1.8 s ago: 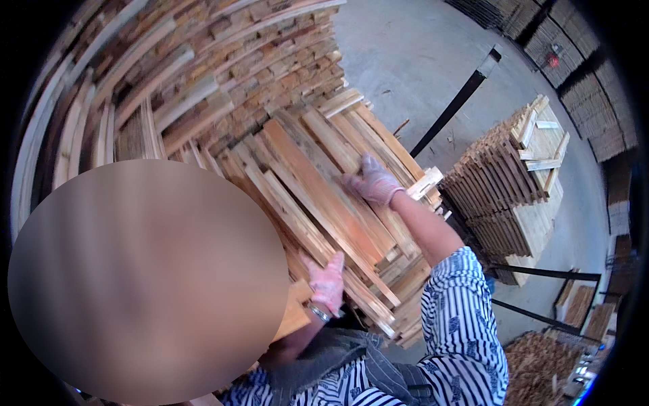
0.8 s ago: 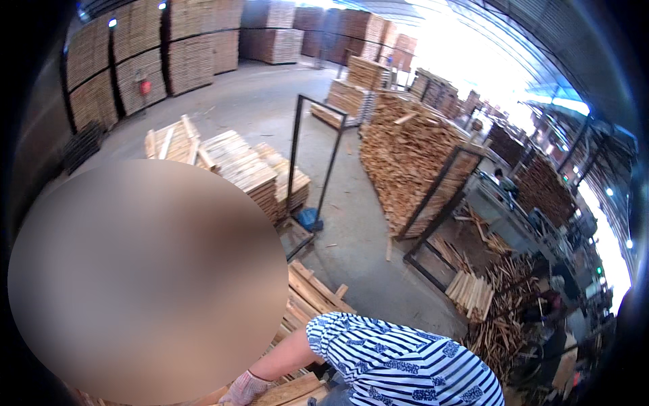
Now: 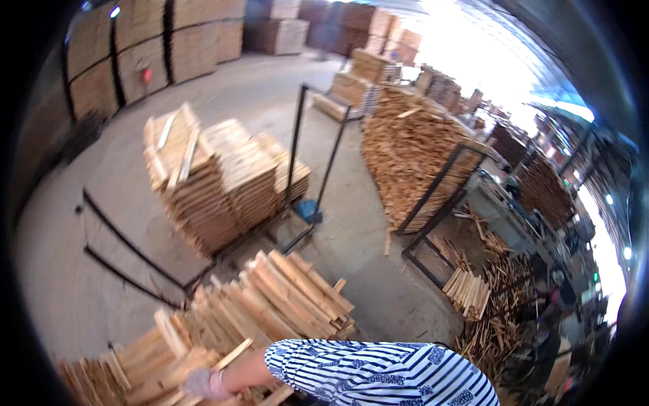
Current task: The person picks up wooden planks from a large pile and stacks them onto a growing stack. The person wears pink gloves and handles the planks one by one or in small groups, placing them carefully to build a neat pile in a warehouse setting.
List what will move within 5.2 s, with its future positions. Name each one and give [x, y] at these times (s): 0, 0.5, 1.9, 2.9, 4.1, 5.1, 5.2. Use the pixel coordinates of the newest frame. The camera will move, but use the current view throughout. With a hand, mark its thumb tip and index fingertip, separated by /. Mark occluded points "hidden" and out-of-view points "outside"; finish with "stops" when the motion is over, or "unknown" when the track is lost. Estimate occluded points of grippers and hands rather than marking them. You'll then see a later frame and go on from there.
wide tan plank: [193, 374] [178, 374] [163, 363] stops
bunch of thin grey-brown planks: hidden hidden hidden hidden [283, 321] [294, 340] [298, 339]
bundle of light wooden planks: hidden hidden hidden [243, 310] [291, 296] [308, 327] [313, 328]
left hand: outside outside [227, 404]/[211, 400] [211, 380]/[187, 388] [308, 335]/[307, 342] [329, 351]/[310, 358] [332, 349]/[313, 357]
right hand: [197, 389]/[184, 382] [180, 379]/[169, 364] outside/[182, 397] [151, 345]/[143, 331] [290, 309]/[304, 295] [314, 341]/[310, 344] [318, 339]/[314, 343]

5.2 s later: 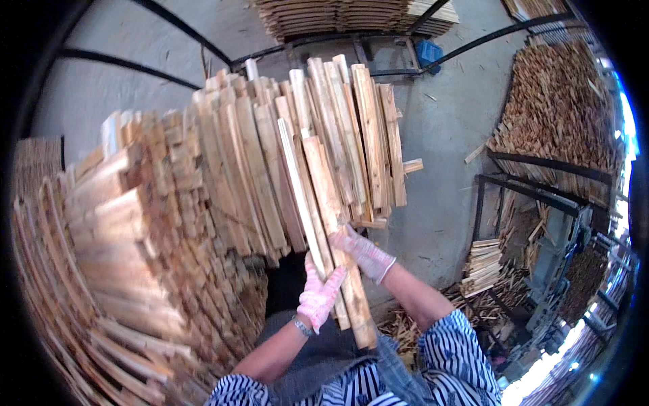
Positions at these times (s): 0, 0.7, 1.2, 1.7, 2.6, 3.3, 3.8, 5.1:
bunch of thin grey-brown planks: [309, 218] [326, 276] [147, 283] [160, 284] [161, 273] [161, 275] [153, 276] [164, 279]
bundle of light wooden planks: [337, 235] [331, 274] [97, 279] [76, 241] [69, 250] [81, 245] [75, 258] [69, 243]
orange-brown plank: hidden hidden hidden [96, 286] [96, 286] [96, 286] [117, 268] [139, 254]
left hand: [343, 270]/[312, 253] [322, 247]/[322, 240] [154, 293]/[145, 266] [151, 284]/[160, 287] [164, 275]/[164, 283] [163, 275]/[163, 285] [159, 282]/[158, 284] [170, 287]/[168, 286]
right hand: [335, 239]/[329, 231] [323, 230]/[322, 235] [114, 230]/[137, 196] [116, 251]/[99, 218] [115, 254]/[95, 235] [116, 247]/[109, 213] [118, 271]/[103, 244] [91, 172]/[99, 151]

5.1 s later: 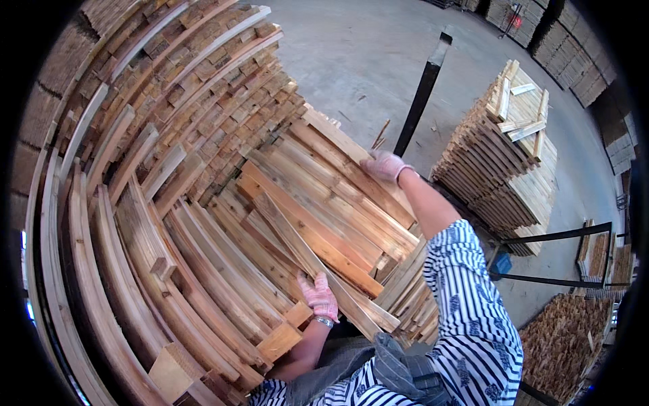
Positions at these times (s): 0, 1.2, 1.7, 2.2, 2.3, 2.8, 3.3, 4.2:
bunch of thin grey-brown planks: [312, 264] [326, 280] [316, 281] [316, 272] [318, 270] [331, 272] [376, 230] [305, 214]
orange-brown plank: [312, 231] [306, 222] [332, 199] [361, 155] [365, 151] [364, 153] [388, 210] [341, 201]
left hand: [318, 274]/[302, 268] [319, 280]/[306, 272] [315, 287]/[290, 275] [325, 283]/[303, 272] [326, 283]/[304, 272] [330, 272]/[318, 261] [377, 218]/[382, 203] [322, 200]/[298, 191]
right hand: [360, 162]/[367, 155] [321, 247]/[323, 226] [358, 223]/[348, 209] [378, 178]/[372, 158] [378, 174]/[372, 156] [381, 176]/[377, 152] [402, 242]/[411, 197] [360, 204]/[354, 186]

